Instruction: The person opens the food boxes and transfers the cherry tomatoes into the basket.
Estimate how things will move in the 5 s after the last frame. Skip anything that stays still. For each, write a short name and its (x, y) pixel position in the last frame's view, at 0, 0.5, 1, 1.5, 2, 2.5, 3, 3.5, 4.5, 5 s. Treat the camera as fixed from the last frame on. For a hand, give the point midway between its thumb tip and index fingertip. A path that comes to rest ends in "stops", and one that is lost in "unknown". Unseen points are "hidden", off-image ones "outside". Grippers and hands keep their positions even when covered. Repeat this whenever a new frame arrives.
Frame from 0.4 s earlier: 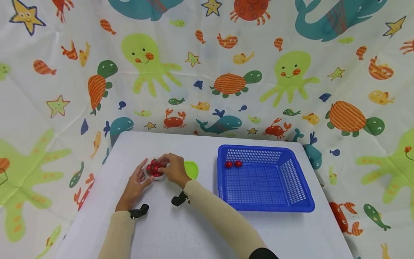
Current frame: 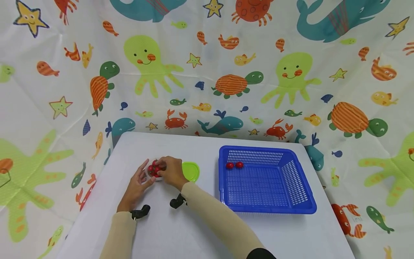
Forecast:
red cherry tomato: hidden (156, 169) (157, 168) (160, 164) (166, 160) (172, 156) (181, 151) (196, 149) (226, 153) (239, 156)
right hand: (151, 168) (150, 169) (151, 167) (156, 161) (162, 159) (169, 154) (178, 148) (193, 146) (224, 151) (236, 154)

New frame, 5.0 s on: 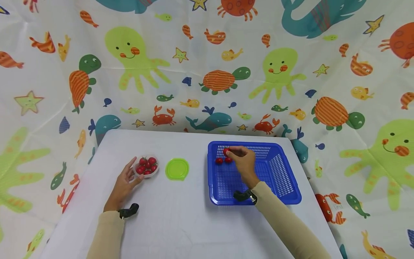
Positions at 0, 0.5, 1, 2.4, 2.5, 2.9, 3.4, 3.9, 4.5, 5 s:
red cherry tomato: (226, 151) (232, 154) (237, 157) (237, 162) stops
right hand: (225, 150) (230, 153) (234, 156) (234, 154) (232, 152) (220, 149) (203, 147) (191, 145) (176, 145) (163, 144)

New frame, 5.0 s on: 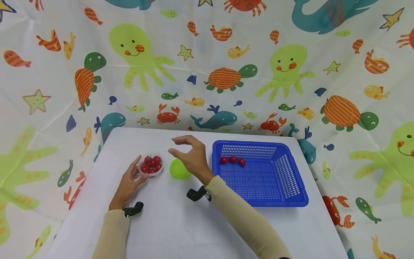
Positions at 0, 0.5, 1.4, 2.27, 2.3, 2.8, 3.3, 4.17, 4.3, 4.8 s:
right hand: (168, 144) (156, 146) (145, 154) (142, 159) (142, 159) (142, 158) (141, 159) (141, 159) (142, 159) (145, 156)

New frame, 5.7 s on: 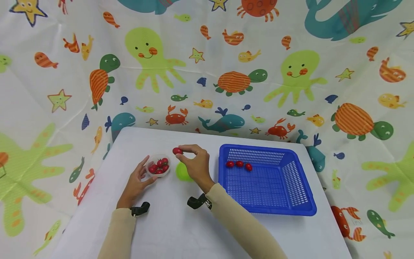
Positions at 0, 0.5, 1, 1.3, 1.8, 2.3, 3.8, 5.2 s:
red cherry tomato: (177, 151) (196, 149) (214, 152) (225, 154) (240, 158) (250, 160) (257, 166) (257, 166)
right hand: (174, 150) (193, 148) (212, 151) (223, 153) (238, 157) (248, 159) (257, 162) (221, 144)

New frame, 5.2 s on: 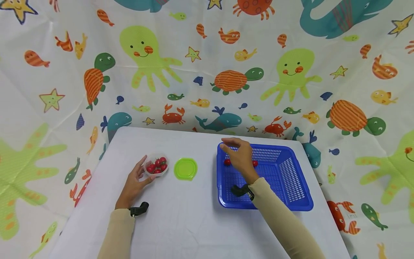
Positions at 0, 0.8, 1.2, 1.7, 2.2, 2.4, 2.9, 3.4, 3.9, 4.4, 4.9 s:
right hand: (218, 142) (188, 143) (172, 147) (159, 154) (151, 160) (149, 163) (145, 168) (143, 169) (142, 169) (142, 170) (145, 166)

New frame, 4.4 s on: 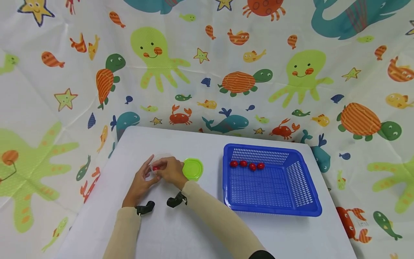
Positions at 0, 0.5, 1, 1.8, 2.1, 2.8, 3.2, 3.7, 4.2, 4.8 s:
red cherry tomato: hidden (160, 165) (167, 156) (182, 151) (191, 151) (214, 151) (230, 153) (236, 162) (235, 167) (235, 171)
right hand: (149, 169) (152, 165) (161, 156) (176, 152) (185, 151) (210, 151) (225, 153) (234, 161) (231, 168) (231, 171)

